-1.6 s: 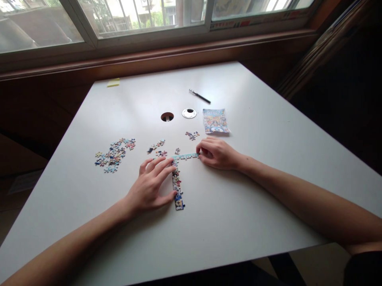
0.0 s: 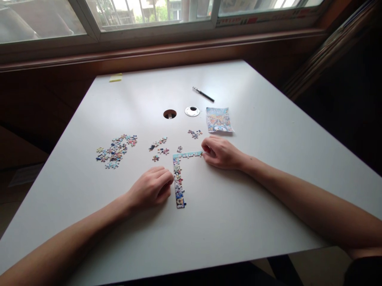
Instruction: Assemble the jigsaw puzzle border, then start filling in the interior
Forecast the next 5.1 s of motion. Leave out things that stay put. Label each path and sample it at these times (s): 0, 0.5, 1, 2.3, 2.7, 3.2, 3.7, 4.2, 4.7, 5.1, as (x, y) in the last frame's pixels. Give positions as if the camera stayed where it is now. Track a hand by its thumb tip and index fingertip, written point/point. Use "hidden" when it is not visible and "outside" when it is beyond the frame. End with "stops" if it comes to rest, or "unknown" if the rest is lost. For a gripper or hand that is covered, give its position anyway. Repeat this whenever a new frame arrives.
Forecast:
right hand: (207, 154)/(208, 152) (208, 154)/(209, 153) (208, 154)/(209, 153) (208, 154)/(207, 153) (208, 154)/(208, 153) (208, 154)/(207, 153) (208, 154)/(207, 152) (212, 149)/(210, 148) (215, 143)/(212, 141) (207, 143)/(203, 143)

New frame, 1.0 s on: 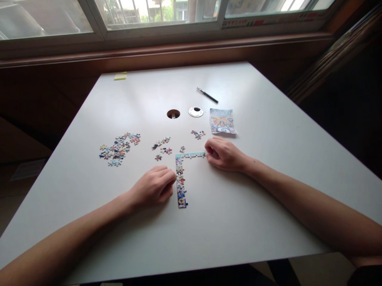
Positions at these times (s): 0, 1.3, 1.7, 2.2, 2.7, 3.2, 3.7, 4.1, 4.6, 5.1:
right hand: (211, 155)/(212, 154) (211, 155)/(211, 154) (211, 155)/(211, 154) (211, 155)/(211, 154) (211, 155)/(210, 153) (215, 150)/(213, 149) (219, 144)/(216, 141) (211, 143)/(206, 143) stops

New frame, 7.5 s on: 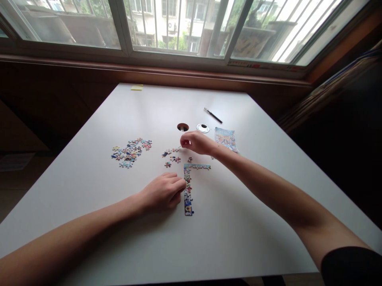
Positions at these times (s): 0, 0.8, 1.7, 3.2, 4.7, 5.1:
light blue edge puzzle piece: (182, 147) (214, 168) (210, 170) stops
left hand: (177, 192)/(179, 195) (178, 191)/(178, 196) (178, 191)/(178, 196) (179, 190)/(186, 190) stops
right hand: (184, 146)/(182, 147) (217, 169)/(214, 167) (214, 172)/(211, 170) (213, 172)/(209, 173) stops

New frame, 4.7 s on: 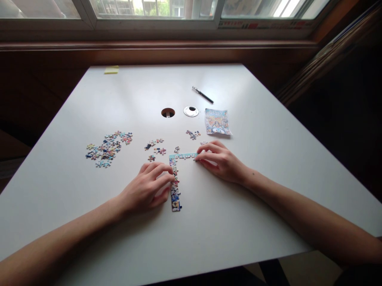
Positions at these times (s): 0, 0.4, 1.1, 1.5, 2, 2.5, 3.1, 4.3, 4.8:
multicolored edge puzzle piece: (153, 143) (153, 143) (153, 143) (153, 143) (152, 142) (186, 139) (207, 158) (199, 164) (199, 163)
right hand: (202, 162)/(196, 162) (202, 162)/(196, 162) (204, 156)/(199, 155) (192, 146)/(189, 146) (151, 145)/(154, 140) (186, 143)/(183, 140) (213, 160)/(208, 160) (205, 168)/(199, 168) (205, 167)/(199, 168)

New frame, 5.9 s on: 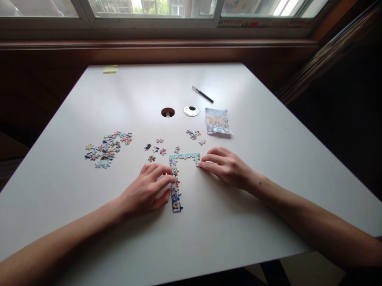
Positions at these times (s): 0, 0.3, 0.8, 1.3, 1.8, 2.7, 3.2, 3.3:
left hand: (167, 187)/(174, 184) (167, 188)/(174, 184) (167, 188)/(174, 184) (168, 187)/(174, 184) (167, 187)/(174, 184) (166, 182)/(171, 174) (161, 176)/(164, 167) (161, 175)/(165, 167)
right hand: (208, 165)/(200, 167) (208, 165)/(199, 168) (205, 163)/(202, 161) (201, 164)/(198, 164) (203, 161)/(201, 163) (205, 165)/(199, 156) stops

